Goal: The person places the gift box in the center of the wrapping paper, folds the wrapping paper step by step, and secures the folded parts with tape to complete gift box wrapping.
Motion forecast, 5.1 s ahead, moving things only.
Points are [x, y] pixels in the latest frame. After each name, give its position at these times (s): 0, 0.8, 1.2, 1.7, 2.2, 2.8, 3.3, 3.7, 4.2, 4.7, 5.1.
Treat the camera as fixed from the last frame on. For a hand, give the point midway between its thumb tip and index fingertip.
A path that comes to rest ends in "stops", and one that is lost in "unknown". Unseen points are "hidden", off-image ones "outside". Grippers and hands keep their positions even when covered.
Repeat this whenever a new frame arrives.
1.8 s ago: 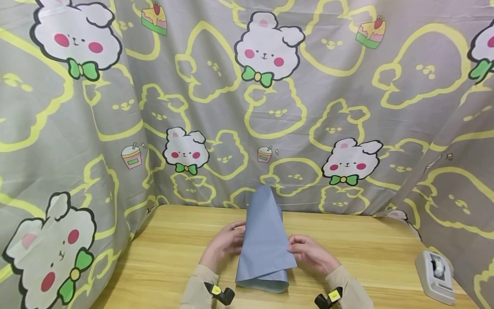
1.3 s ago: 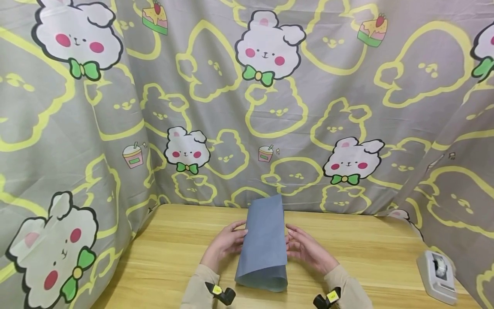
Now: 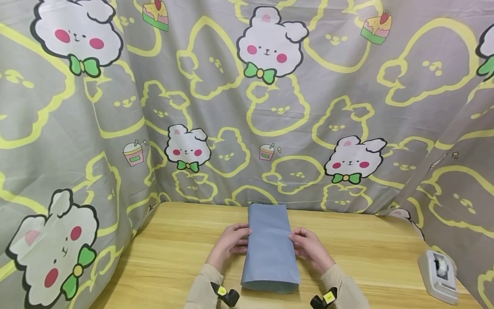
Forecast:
left hand: [251, 231] [253, 228] [253, 224] [253, 220] [253, 216] [252, 229] [254, 243] [255, 249] [257, 263] [257, 267] [252, 263]

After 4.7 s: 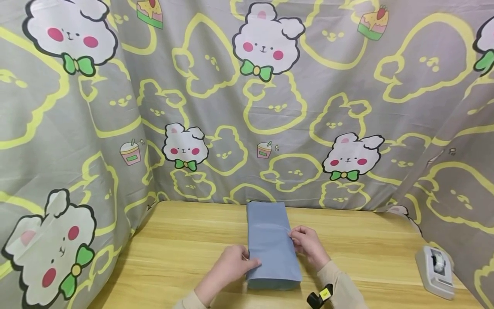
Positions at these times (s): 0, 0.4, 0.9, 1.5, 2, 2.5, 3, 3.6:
left hand: [255, 265] [250, 261] [251, 281] [249, 233] stops
right hand: [290, 236] [290, 236] [291, 236] [290, 237] [290, 234] [288, 235] [295, 234] [354, 234]

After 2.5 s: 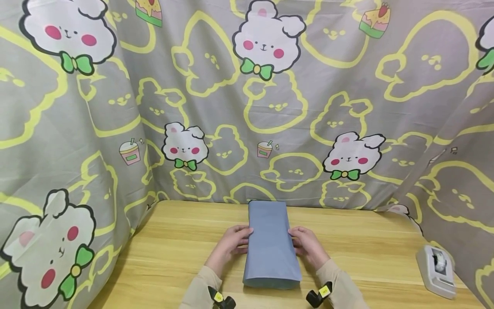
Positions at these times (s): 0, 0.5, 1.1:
right hand: [289, 235] [295, 234] [355, 233]

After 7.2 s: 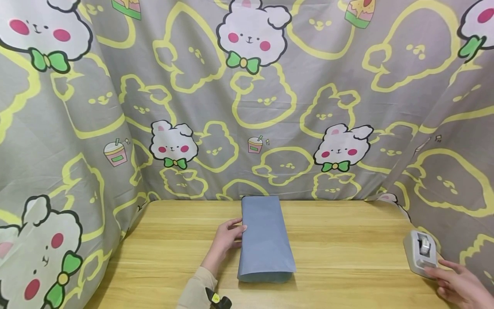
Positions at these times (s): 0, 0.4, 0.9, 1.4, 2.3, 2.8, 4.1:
piece of clear tape: hidden hidden hidden [431, 249] [320, 217] [289, 217] [282, 226]

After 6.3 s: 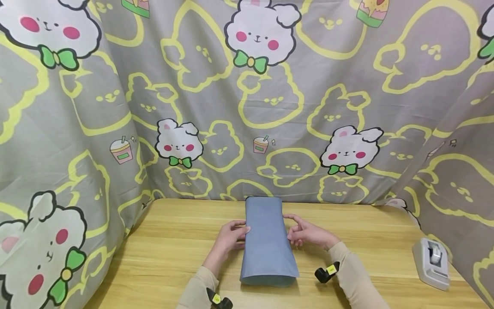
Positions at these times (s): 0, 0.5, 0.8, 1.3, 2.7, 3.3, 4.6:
left hand: [249, 227] [248, 227] [249, 227] [249, 227] [248, 227] [249, 227] [256, 240]
right hand: [286, 228] [290, 239] [291, 240] [291, 240] [291, 246] [289, 246] [279, 237]

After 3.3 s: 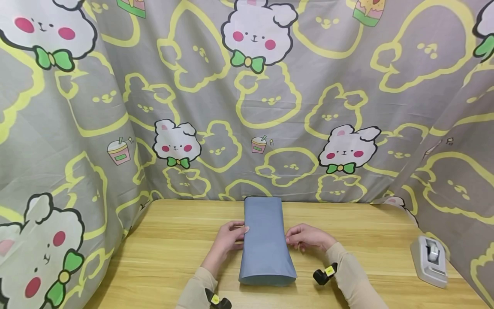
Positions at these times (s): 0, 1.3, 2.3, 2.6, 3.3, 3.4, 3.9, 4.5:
left hand: [247, 227] [255, 239] [256, 243] [257, 245] [262, 241] [263, 240] [258, 241] [258, 241]
right hand: [288, 245] [278, 237] [274, 244] [275, 245] [269, 241] [267, 241] [272, 243] [271, 244]

